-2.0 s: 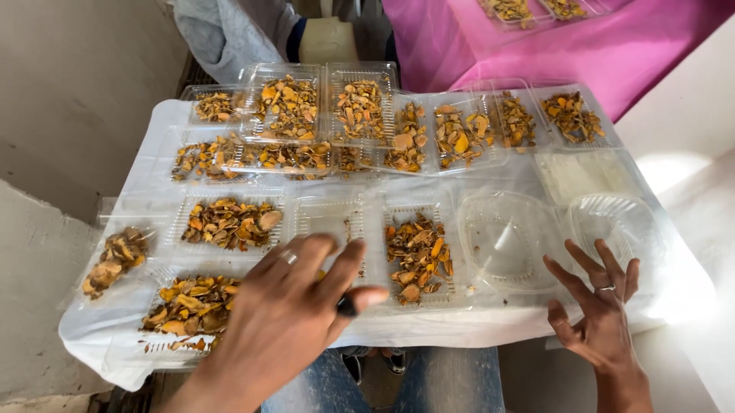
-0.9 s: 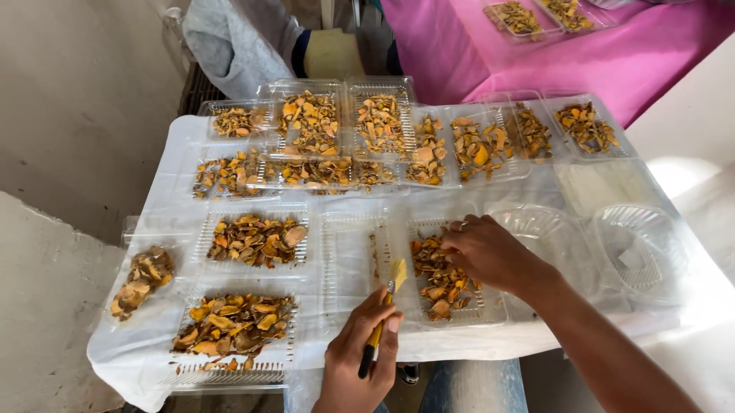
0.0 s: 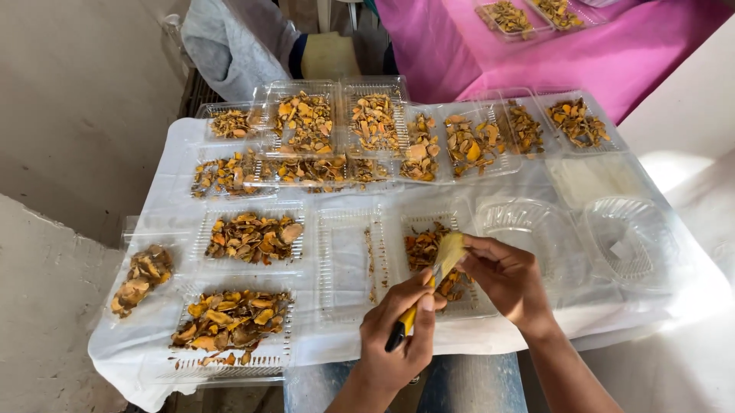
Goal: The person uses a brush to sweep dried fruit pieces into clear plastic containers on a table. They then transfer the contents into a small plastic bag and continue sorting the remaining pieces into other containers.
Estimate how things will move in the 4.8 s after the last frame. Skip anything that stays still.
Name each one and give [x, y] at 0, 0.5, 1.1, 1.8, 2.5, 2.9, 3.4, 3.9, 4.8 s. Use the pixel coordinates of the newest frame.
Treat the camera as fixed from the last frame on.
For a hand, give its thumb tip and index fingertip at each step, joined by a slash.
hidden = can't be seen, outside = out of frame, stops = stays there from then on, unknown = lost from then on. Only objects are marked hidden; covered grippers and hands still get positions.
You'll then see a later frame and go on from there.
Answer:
yellow-handled paintbrush: [423, 293] [418, 301] [377, 312] [418, 302] [388, 300] [378, 306] [397, 326] [409, 316] [384, 315]
elongated brown dried slice: [462, 257] [459, 266] [513, 235] stops
left hand: [428, 308]/[430, 289] [422, 312]/[424, 295] [384, 318]/[386, 300] [418, 314]/[422, 297] [401, 303]/[399, 285] [385, 312]/[387, 299] [399, 337]/[403, 318] [419, 324]/[419, 313] [392, 323]/[392, 311]
right hand: [460, 263]/[455, 242] [461, 272]/[458, 247] [460, 267]/[450, 263] [465, 256]/[458, 245] [528, 241]/[522, 233] [456, 293]/[446, 283] [452, 276]/[449, 266] [485, 269]/[483, 257] [455, 280]/[445, 270]

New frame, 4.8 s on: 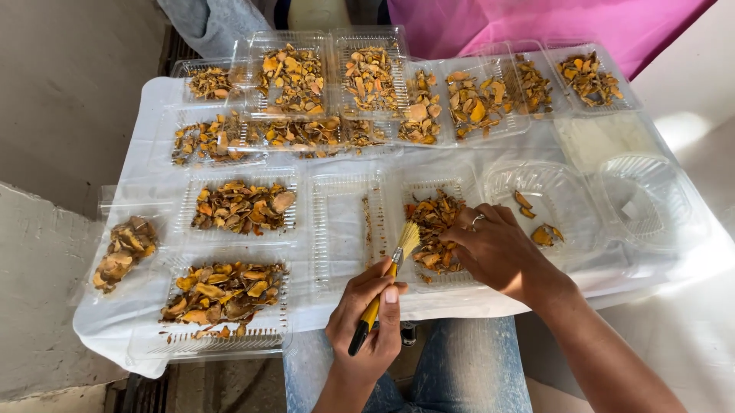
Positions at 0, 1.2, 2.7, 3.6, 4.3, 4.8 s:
yellow-handled paintbrush: [384, 287] [391, 286] [389, 278] [409, 290] [378, 282] [374, 282]
left hand: [392, 295]/[392, 282] [400, 294]/[402, 279] [401, 284]/[398, 263] [421, 294]/[414, 277] [388, 284]/[380, 266] [383, 287]/[375, 270]
right hand: [456, 248]/[445, 238] [540, 233]/[527, 218] [515, 236]/[513, 232] [461, 235]/[460, 233] [470, 258]/[468, 250] [451, 256]/[451, 254]

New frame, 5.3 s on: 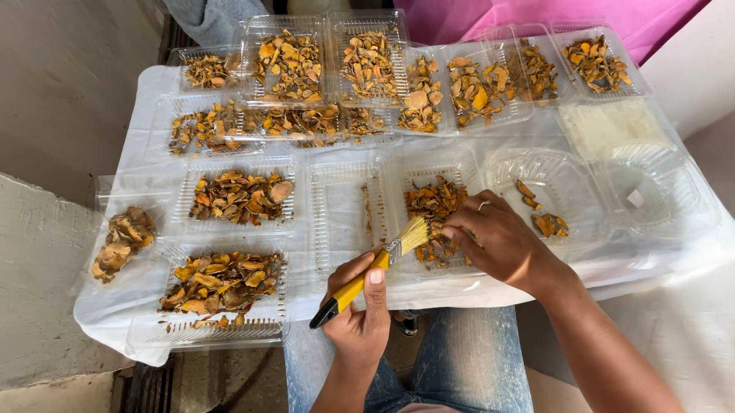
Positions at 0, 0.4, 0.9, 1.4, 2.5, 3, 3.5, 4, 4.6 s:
yellow-handled paintbrush: [370, 272] [408, 270] [386, 273] [359, 279] [388, 268] [372, 262] [374, 264] [395, 272] [378, 266]
left hand: [377, 276]/[368, 260] [414, 273]/[410, 261] [399, 272]/[393, 261] [368, 279]/[361, 266] [401, 267]/[396, 256] [381, 262]/[378, 249] [384, 263]/[380, 247] [409, 275]/[406, 265] [389, 265]/[385, 250]
right hand: [449, 234]/[448, 235] [468, 207]/[460, 211] [530, 203]/[533, 201] [442, 236]/[438, 218] [465, 218]/[461, 206] [552, 214]/[544, 196] [466, 243]/[467, 242] [459, 227]/[458, 223] [517, 223]/[521, 211]

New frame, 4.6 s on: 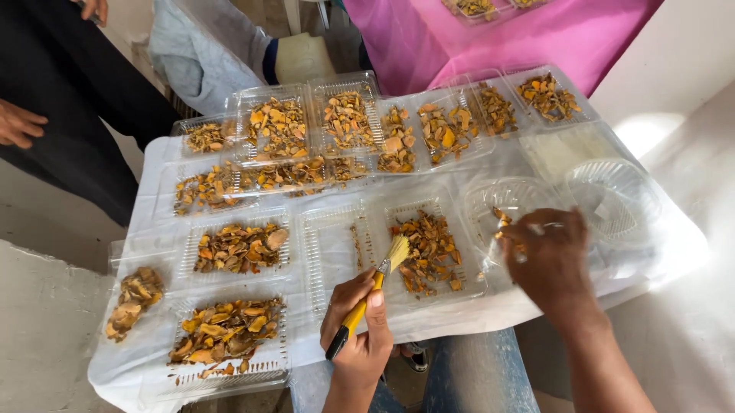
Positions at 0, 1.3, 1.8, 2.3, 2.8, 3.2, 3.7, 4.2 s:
yellow-handled paintbrush: [367, 298] [406, 297] [371, 286] [367, 285] [369, 274] [394, 282] [373, 280] [361, 283]
left hand: [377, 296]/[373, 283] [407, 307]/[405, 298] [380, 290]/[378, 279] [376, 284]/[374, 275] [380, 277]/[373, 264] [400, 285]/[394, 275] [383, 280]/[380, 271] [367, 281]/[365, 270]
right hand: [499, 245]/[502, 233] [452, 246]/[441, 247] [532, 243]/[525, 225] [428, 241]/[414, 231] [434, 231]/[429, 220] [441, 226]/[437, 215] [519, 220]/[513, 207] [435, 245]/[447, 230]

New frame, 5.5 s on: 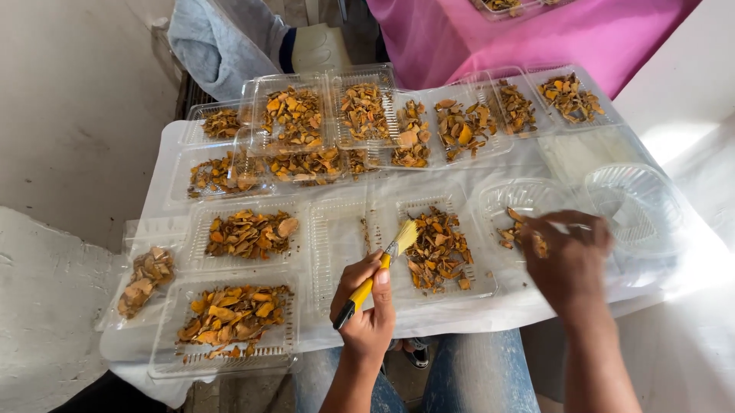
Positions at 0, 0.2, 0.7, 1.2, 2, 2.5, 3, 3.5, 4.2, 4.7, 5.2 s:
yellow-handled paintbrush: [374, 275] [373, 275] [410, 280] [379, 282] [371, 279] [411, 282] [371, 282] [372, 287] [388, 282] [350, 284] [389, 290]
left hand: [383, 275]/[380, 264] [381, 277]/[378, 265] [416, 285]/[410, 276] [387, 282]/[386, 271] [379, 281]/[376, 270] [416, 289]/[411, 277] [379, 282]/[375, 271] [381, 287]/[376, 277] [399, 283]/[396, 273] [357, 284]/[355, 272] [397, 292]/[391, 279]
right hand: [522, 231]/[520, 223] [454, 236]/[438, 222] [449, 239]/[446, 234] [548, 230]/[546, 227] [436, 230]/[430, 227] [457, 230]/[455, 227] [477, 246]/[467, 229] [446, 241]/[445, 232] [510, 234]/[507, 223] [423, 255]/[431, 254] [451, 238]/[443, 231]

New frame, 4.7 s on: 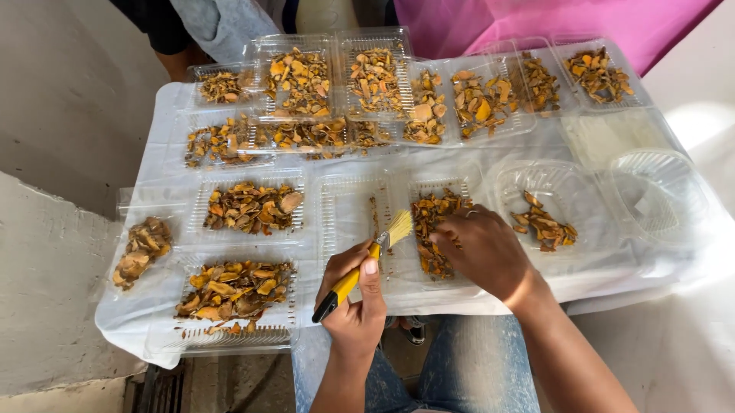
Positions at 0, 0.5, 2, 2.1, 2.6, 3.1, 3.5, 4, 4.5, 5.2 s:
yellow-handled paintbrush: [363, 266] [405, 274] [393, 278] [410, 277] [393, 269] [362, 271] [361, 276] [401, 269] [405, 266] [338, 271]
left hand: [371, 266]/[368, 254] [412, 277]/[407, 263] [402, 280]/[398, 266] [416, 281]/[412, 271] [404, 270]/[401, 260] [371, 271]/[366, 258] [368, 278]/[364, 266] [406, 277]/[400, 265] [417, 264]/[415, 254] [348, 271]/[342, 260]
right hand: [436, 238]/[444, 237] [467, 222]/[459, 214] [461, 241]/[456, 238] [467, 236]/[463, 232] [513, 225]/[513, 214] [469, 248]/[465, 231] [436, 258]/[432, 257] [470, 237]/[465, 218] [511, 238]/[514, 220] [424, 233]/[422, 229]

